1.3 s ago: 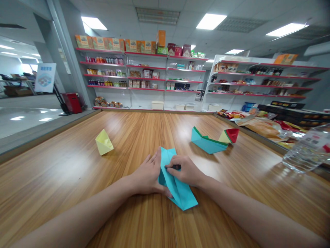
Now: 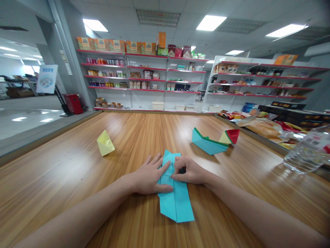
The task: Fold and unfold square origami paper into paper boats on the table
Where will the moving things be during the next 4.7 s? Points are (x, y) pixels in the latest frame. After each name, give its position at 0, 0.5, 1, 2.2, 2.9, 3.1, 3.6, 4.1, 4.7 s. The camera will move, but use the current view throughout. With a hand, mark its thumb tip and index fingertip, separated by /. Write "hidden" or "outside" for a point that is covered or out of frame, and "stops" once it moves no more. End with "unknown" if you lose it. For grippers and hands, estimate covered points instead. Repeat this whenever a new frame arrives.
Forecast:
light blue origami paper: (174, 183) (174, 183) (174, 183) (162, 164) (161, 155) (162, 152) (161, 156) (168, 169) (159, 175)
right hand: (173, 177)/(178, 181) (172, 175)/(179, 177) (174, 161)/(171, 163) (174, 202)/(158, 170) (172, 166)/(167, 162) (171, 167)/(169, 154) (175, 159)/(173, 161) (178, 155)/(174, 155) (165, 175)/(159, 173)

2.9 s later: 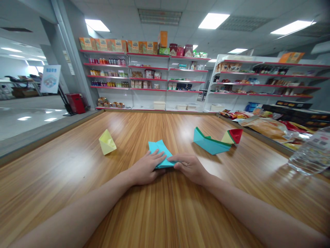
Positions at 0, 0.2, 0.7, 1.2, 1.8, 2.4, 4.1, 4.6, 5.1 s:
light blue origami paper: (162, 154) (163, 152) (163, 156) (169, 169) (161, 175) (156, 196) (160, 147) (166, 155) (165, 159)
left hand: (164, 174)/(169, 157) (163, 164)/(171, 159) (159, 158)/(162, 150) (163, 166)/(167, 157) (159, 164)/(163, 161) (167, 182)/(158, 181) (157, 149)/(159, 143) (168, 158)/(174, 152) (170, 163)/(169, 144)
right hand: (173, 165)/(168, 162) (172, 166)/(170, 153) (176, 159)/(175, 160) (180, 155)/(175, 155) (166, 175)/(161, 172) (174, 157)/(179, 173) (173, 160)/(165, 159) (167, 169)/(169, 172) (167, 170)/(165, 172)

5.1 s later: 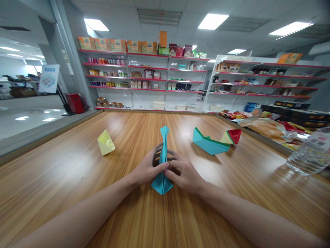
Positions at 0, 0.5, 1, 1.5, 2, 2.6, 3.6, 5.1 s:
light blue origami paper: (163, 160) (164, 161) (166, 164) (167, 170) (165, 171) (164, 175) (178, 151) (171, 180)
left hand: (169, 164)/(168, 144) (163, 163)/(166, 146) (154, 164)/(165, 154) (154, 169)/(163, 158) (153, 167)/(160, 158) (153, 167)/(162, 158) (163, 155)/(163, 140) (167, 165)/(174, 162)
right hand: (166, 171)/(164, 173) (168, 168)/(168, 158) (176, 163)/(171, 151) (179, 166)/(170, 149) (177, 167)/(167, 158) (175, 172)/(163, 170) (183, 150)/(182, 145) (170, 162)/(172, 169)

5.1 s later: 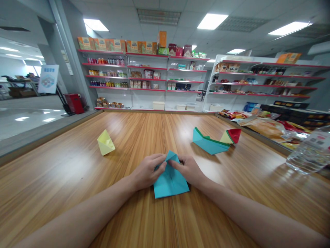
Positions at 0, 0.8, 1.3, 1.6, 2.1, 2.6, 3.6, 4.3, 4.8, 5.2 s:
light blue origami paper: (171, 179) (170, 178) (163, 164) (162, 160) (162, 160) (157, 161) (162, 165) (165, 167) (164, 170) (164, 170)
left hand: (167, 164)/(174, 162) (167, 165)/(171, 150) (160, 152)/(163, 153) (152, 145)/(161, 152) (161, 157)/(159, 145) (151, 145)/(159, 150) (159, 156)/(162, 145) (162, 161)/(166, 160) (162, 158)/(165, 156) (160, 152)/(161, 160)
right hand: (170, 161)/(172, 169) (172, 159)/(173, 164) (174, 157)/(175, 160) (174, 155)/(177, 159) (169, 163)/(173, 161) (167, 179)/(161, 160) (168, 170)/(159, 163) (170, 158)/(168, 162) (169, 162)/(174, 167) (169, 161)/(169, 157)

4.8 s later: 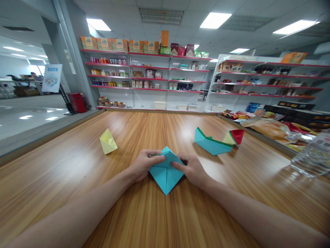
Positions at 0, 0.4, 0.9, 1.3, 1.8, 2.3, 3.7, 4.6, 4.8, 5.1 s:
light blue origami paper: (167, 170) (166, 170) (170, 167) (172, 162) (171, 161) (168, 160) (169, 161) (167, 159) (168, 157) (169, 156)
left hand: (165, 158)/(168, 156) (163, 152)/(164, 160) (170, 164)/(172, 153) (174, 175)/(168, 145) (175, 173)/(174, 175) (169, 157)/(172, 170) (170, 169)/(174, 146) (162, 161)/(170, 149) (162, 159)/(171, 151) (165, 157)/(172, 154)
right hand: (172, 162)/(177, 167) (172, 161)/(172, 157) (177, 155)/(177, 148) (175, 163)/(179, 141) (170, 165)/(172, 162) (174, 157)/(175, 161) (171, 162)/(171, 152) (176, 157)/(171, 151) (177, 155)/(171, 153) (177, 155)/(176, 142)

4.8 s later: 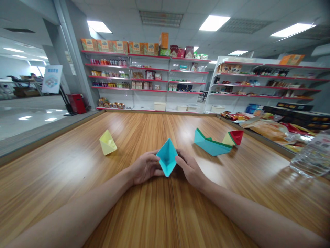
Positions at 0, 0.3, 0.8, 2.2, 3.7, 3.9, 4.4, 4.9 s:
light blue origami paper: (168, 158) (169, 156) (172, 159) (170, 157) (170, 177) (170, 178) stops
left hand: (161, 160)/(170, 152) (164, 157)/(171, 155) (166, 161)/(173, 158) (165, 157)/(167, 155) (171, 164)/(175, 165) (172, 164)/(174, 167) (172, 164)/(173, 167) (174, 164)/(176, 165)
right hand: (176, 156)/(170, 154) (176, 156)/(175, 143) (166, 184)/(177, 142) (171, 160)/(171, 154) (171, 167)/(168, 160) (172, 166)/(169, 160) (173, 167)/(170, 159) (175, 167)/(173, 160)

